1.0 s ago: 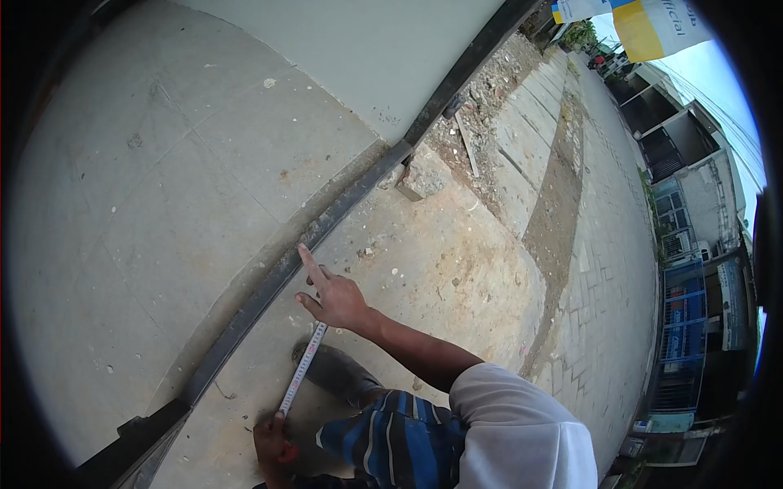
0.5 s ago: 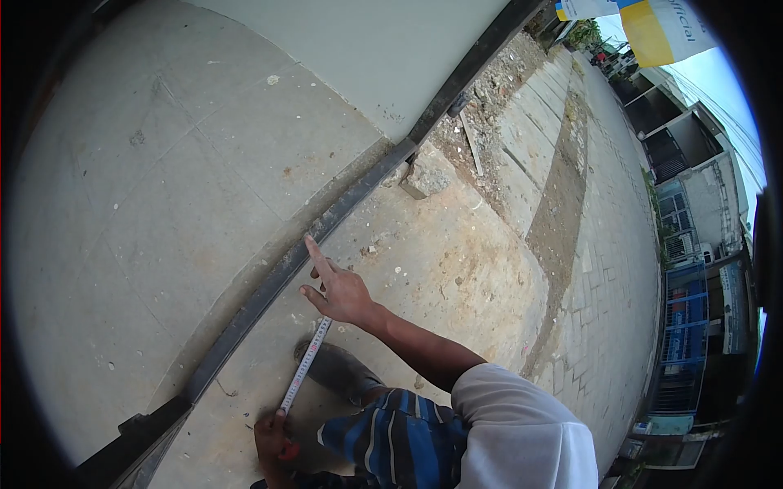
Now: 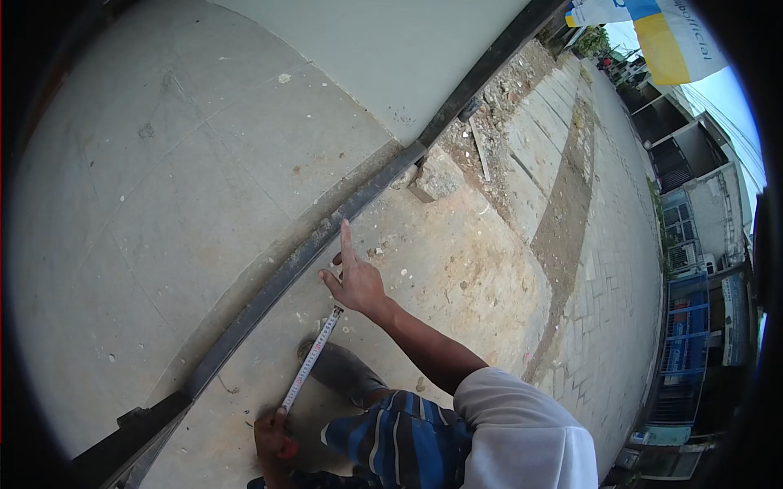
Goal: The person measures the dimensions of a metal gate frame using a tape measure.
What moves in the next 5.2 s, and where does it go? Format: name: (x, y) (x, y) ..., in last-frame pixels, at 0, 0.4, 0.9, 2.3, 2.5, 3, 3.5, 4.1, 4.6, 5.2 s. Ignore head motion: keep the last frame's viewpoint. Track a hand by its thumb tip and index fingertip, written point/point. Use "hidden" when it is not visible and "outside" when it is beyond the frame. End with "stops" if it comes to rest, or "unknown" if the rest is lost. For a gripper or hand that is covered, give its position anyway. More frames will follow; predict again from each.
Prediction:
orange tape measure: (288, 447) (286, 447) (291, 450) (241, 462) (240, 456) outside outside hidden outside hidden
left hand: (281, 410)/(287, 423) (281, 411)/(287, 424) (284, 413)/(292, 426) (209, 480)/(216, 463) (212, 474)/(217, 459) outside outside unknown
right hand: (324, 274)/(350, 224) (318, 303)/(322, 262) (323, 304)/(328, 279) (312, 290)/(325, 244) (313, 297)/(324, 259) (344, 268)/(337, 215) (541, 348)/(538, 378) (657, 426)/(643, 394) (627, 420)/(624, 418) (632, 451)/(626, 437)

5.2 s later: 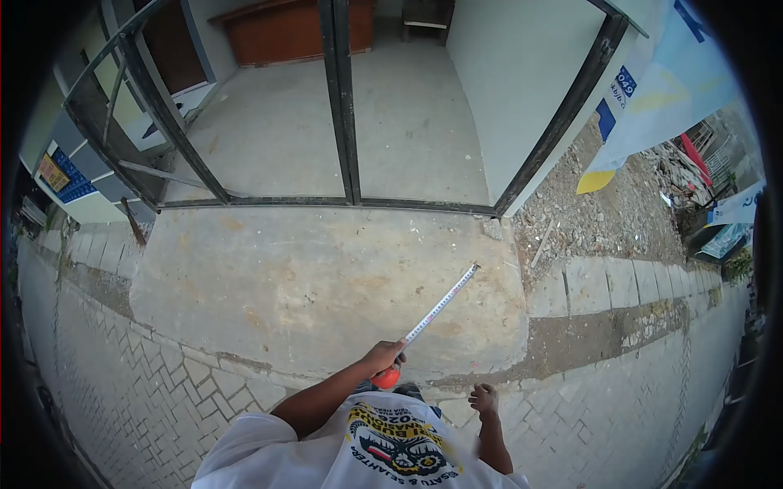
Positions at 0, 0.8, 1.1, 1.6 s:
orange tape measure: (387, 377) (312, 360) (327, 381) (341, 335)
left hand: (404, 339)/(403, 361) (304, 328)/(315, 344) (330, 345)/(336, 362) (371, 310)/(365, 323)
right hand: (474, 385)/(480, 384) (444, 387)/(446, 389) (440, 379)/(440, 380) (437, 288)/(436, 284)

